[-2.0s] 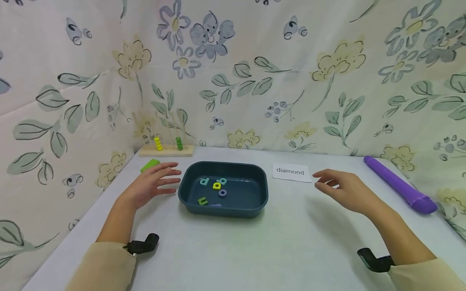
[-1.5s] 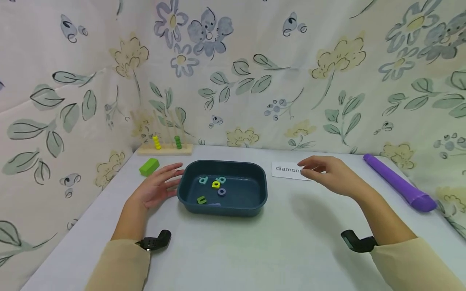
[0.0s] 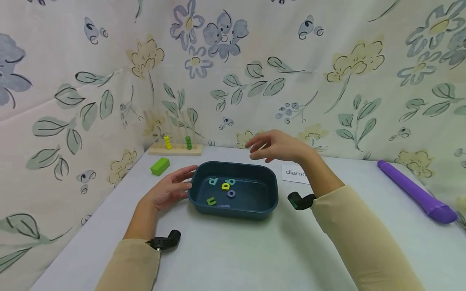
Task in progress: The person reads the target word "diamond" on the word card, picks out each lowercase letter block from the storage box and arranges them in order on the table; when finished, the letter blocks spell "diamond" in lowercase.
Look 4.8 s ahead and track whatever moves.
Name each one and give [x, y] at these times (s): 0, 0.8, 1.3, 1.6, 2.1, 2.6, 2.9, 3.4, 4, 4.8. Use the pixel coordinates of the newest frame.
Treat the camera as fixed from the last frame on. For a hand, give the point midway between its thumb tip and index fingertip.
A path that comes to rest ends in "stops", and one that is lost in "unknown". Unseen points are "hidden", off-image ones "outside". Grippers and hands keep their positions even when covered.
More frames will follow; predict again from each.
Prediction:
teal letter d block: [231, 182] [231, 182] [231, 182] [231, 182] [230, 183] [233, 187] [233, 189] [232, 190] [233, 179] [243, 157]
right hand: [247, 153] [230, 163] [226, 173] [227, 179] [228, 183] [231, 189] [233, 191] [232, 193] [232, 183] [241, 160]

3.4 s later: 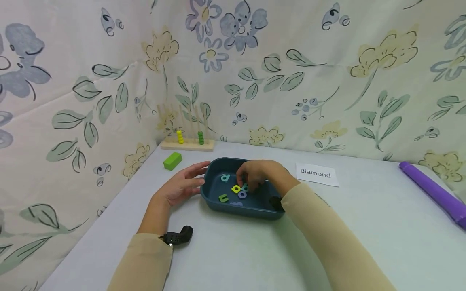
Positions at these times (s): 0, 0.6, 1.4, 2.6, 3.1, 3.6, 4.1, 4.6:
teal letter d block: [245, 188] [246, 177] [259, 155] [278, 146] [290, 146] [297, 148] [303, 152] [306, 164]
right hand: [245, 191] [246, 180] [257, 158] [275, 145] [290, 145] [294, 146] [298, 153] [301, 166]

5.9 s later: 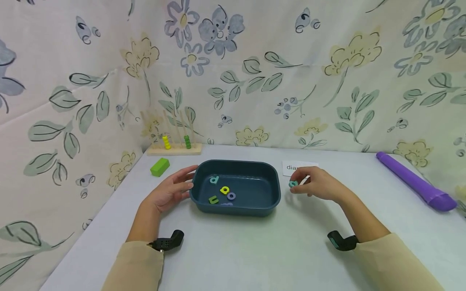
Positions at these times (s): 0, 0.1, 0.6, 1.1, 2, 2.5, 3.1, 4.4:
teal letter d block: [293, 184] [293, 185] [291, 193] [289, 196] stops
right hand: [291, 188] [291, 189] [289, 197] [286, 200] [288, 200] [288, 200] [291, 193] [265, 158]

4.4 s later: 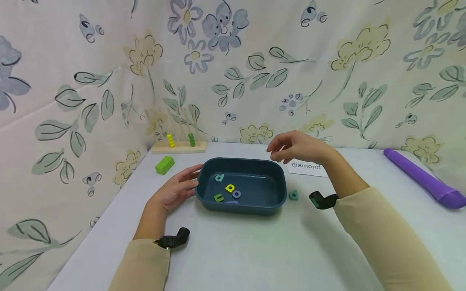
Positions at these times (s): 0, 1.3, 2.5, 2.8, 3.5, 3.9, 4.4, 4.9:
right hand: [270, 156] [233, 161] [239, 201] [241, 203] [244, 204] [231, 200] [219, 192] [211, 198]

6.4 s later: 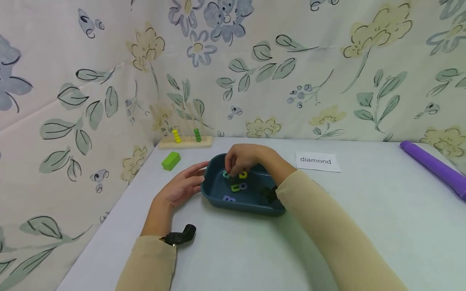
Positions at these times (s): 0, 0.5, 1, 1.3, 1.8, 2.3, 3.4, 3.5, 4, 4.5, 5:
dark red letter i block: [229, 174] [233, 162] [240, 155] [244, 152] [261, 156] [274, 156] [293, 164] [295, 162] [303, 159] [309, 161] [313, 168]
right hand: [230, 175] [232, 163] [239, 157] [243, 152] [263, 154] [274, 152] [294, 157] [296, 157] [303, 157] [309, 162] [312, 170]

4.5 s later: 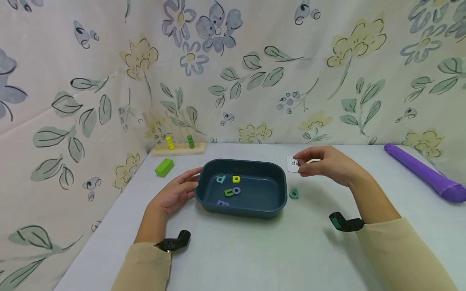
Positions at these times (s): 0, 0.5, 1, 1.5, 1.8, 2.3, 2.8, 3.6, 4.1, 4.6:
dark red letter i block: [299, 163] [302, 170] [306, 178] [301, 190] [301, 192] stops
right hand: [298, 164] [302, 172] [304, 180] [301, 192] [301, 196] [301, 197] [301, 196] [300, 196] [300, 196] [300, 192]

